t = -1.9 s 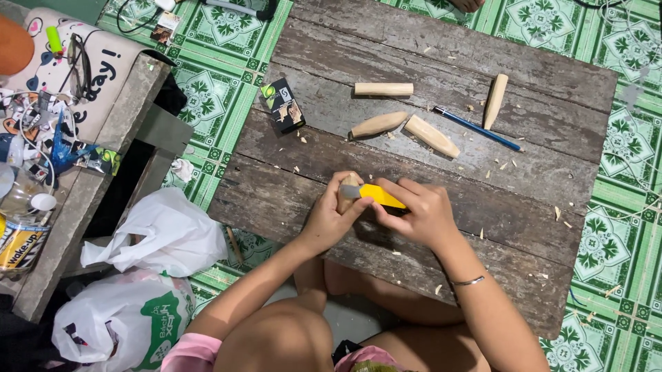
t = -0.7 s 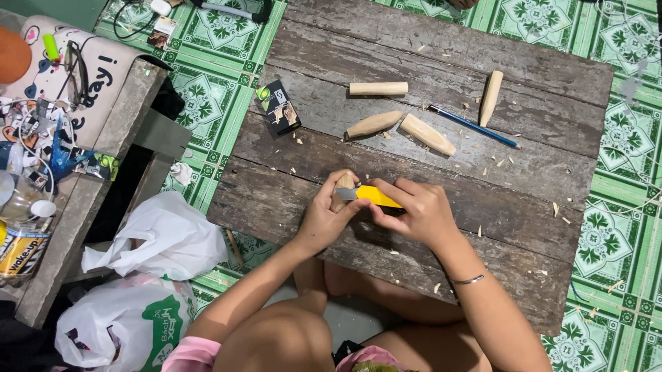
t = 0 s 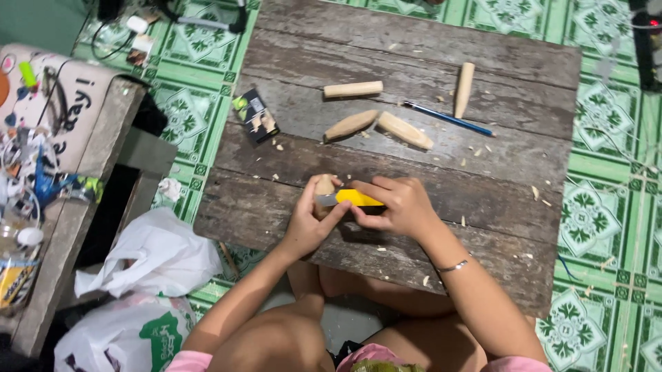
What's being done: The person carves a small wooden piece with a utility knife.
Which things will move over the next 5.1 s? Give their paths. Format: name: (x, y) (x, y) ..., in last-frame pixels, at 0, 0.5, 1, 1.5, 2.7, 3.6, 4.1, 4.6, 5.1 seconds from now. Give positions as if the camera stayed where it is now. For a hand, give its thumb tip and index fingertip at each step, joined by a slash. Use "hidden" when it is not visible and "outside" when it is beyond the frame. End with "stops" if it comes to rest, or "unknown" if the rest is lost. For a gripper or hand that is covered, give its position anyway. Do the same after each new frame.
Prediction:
left hand: (350, 204)/(338, 185) (343, 203)/(333, 185) (332, 195)/(325, 182) (333, 193)/(322, 192) (334, 193)/(324, 183) (343, 206)/(335, 188) (341, 217)/(334, 194) (340, 212)/(333, 198) (341, 217)/(333, 192)
right hand: (353, 209)/(355, 189) (355, 210)/(358, 191) (358, 208)/(369, 190) (359, 201)/(361, 183) (362, 206)/(364, 180) (349, 214)/(371, 202) (353, 217)/(371, 206) stops

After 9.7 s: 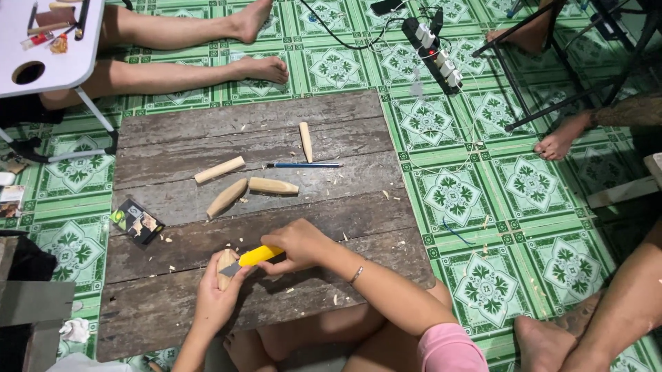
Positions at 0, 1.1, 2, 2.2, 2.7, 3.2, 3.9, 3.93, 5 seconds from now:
left hand: (246, 268)/(237, 257) (240, 266)/(227, 258) (250, 272)/(237, 254) (250, 270)/(238, 255) (249, 274)/(234, 252) (250, 271)/(235, 254) (244, 274)/(224, 249) (244, 275)/(225, 247) (248, 274)/(234, 258)
right hand: (262, 265)/(274, 251) (254, 261)/(270, 249) (260, 269)/(266, 254) (257, 268)/(263, 253) (260, 273)/(262, 257) (260, 269)/(261, 253) (260, 268)/(262, 252) (259, 272)/(261, 255) (257, 273)/(257, 257)

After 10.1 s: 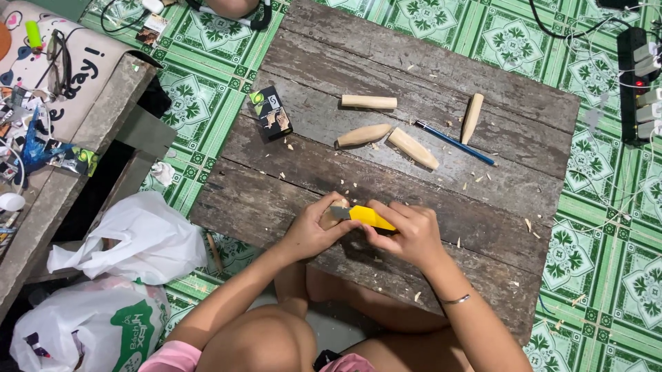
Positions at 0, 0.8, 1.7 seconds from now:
left hand: (357, 223)/(347, 215) (355, 224)/(349, 188) (354, 221)/(350, 184)

